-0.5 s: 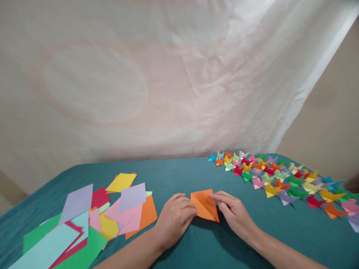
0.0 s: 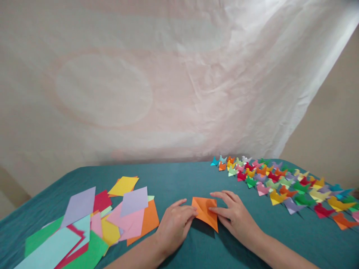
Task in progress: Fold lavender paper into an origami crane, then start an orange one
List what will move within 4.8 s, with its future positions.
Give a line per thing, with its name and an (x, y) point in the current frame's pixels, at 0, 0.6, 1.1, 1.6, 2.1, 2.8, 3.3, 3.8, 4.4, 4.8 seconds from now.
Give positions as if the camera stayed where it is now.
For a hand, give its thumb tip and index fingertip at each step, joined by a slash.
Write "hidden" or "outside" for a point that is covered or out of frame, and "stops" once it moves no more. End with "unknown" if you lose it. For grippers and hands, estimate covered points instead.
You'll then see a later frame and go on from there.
left hand: (192, 216)/(201, 217) (203, 232)/(208, 223) (202, 230)/(207, 230) (200, 227)/(208, 226) (196, 213)/(199, 218) (211, 244)/(210, 211) (210, 243)/(210, 212) unknown
right hand: (220, 210)/(209, 212) (219, 221)/(208, 222) (208, 213)/(199, 198) (216, 237)/(207, 220) (213, 210)/(213, 217) (209, 204)/(209, 208) (210, 204)/(208, 208) (212, 210)/(207, 211) (211, 213)/(205, 211) (211, 214)/(206, 211)

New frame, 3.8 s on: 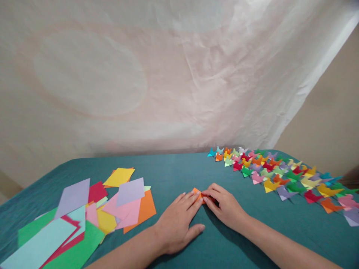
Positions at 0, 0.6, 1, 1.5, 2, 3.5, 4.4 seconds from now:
right hand: (207, 198)/(202, 199) (206, 201)/(200, 199) (206, 202)/(201, 200) (206, 201)/(201, 200) (207, 203)/(201, 199) (209, 210)/(201, 204) (219, 208)/(215, 206)

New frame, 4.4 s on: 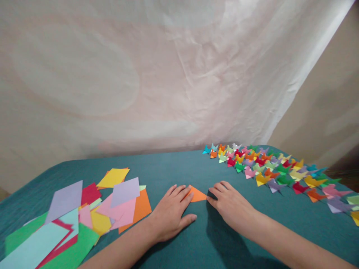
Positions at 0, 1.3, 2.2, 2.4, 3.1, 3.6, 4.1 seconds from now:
left hand: (197, 219)/(196, 196) (195, 221)/(198, 202) (186, 212)/(180, 212) (183, 215)/(179, 212) (182, 202)/(179, 204) (187, 205)/(187, 190) (183, 203)/(189, 189)
right hand: (213, 204)/(209, 201) (203, 204)/(194, 199) (203, 204)/(196, 202) (204, 205)/(196, 202) (204, 202)/(196, 204) (205, 197)/(197, 188) (202, 202)/(196, 191)

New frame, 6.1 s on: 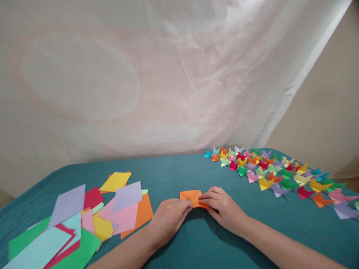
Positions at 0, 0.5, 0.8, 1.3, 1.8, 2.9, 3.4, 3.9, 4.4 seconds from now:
left hand: (190, 209)/(194, 210) (188, 202)/(192, 202) (185, 199)/(189, 196) (212, 253)/(205, 209) (211, 251)/(203, 209) (209, 248)/(203, 208) (209, 247)/(204, 210) (209, 246)/(204, 209) (206, 241)/(202, 207)
right hand: (207, 206)/(198, 206) (204, 203)/(206, 211) (202, 199)/(204, 205) (202, 198)/(204, 202) (202, 198)/(204, 201) (197, 193)/(198, 198) (203, 191)/(199, 191) (205, 197)/(196, 198) (203, 200)/(197, 200)

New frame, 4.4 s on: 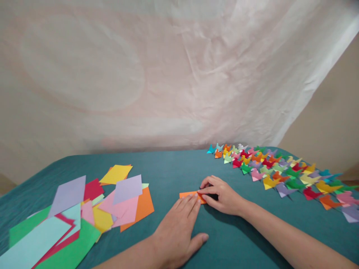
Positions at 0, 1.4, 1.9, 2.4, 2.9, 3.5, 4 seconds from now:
right hand: (205, 197)/(198, 196) (204, 188)/(203, 194) (204, 187)/(204, 193) (204, 190)/(202, 192) (203, 196)/(199, 194) (202, 206)/(197, 195) (202, 206)/(197, 195)

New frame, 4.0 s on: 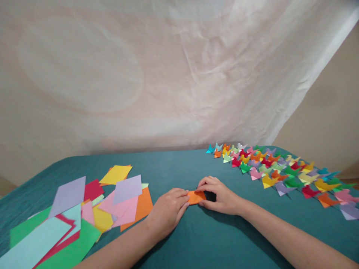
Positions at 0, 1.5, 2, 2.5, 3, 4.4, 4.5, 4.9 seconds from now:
left hand: (188, 203)/(193, 199) (191, 214)/(192, 200) (195, 226)/(193, 200) (195, 230)/(193, 200) (195, 230)/(198, 204) unknown
right hand: (202, 205)/(196, 194) (203, 208)/(194, 208) (202, 211)/(195, 207) (212, 207)/(207, 208) (205, 208)/(201, 208) (210, 196)/(201, 196) (207, 198)/(200, 187) (204, 206)/(198, 186)

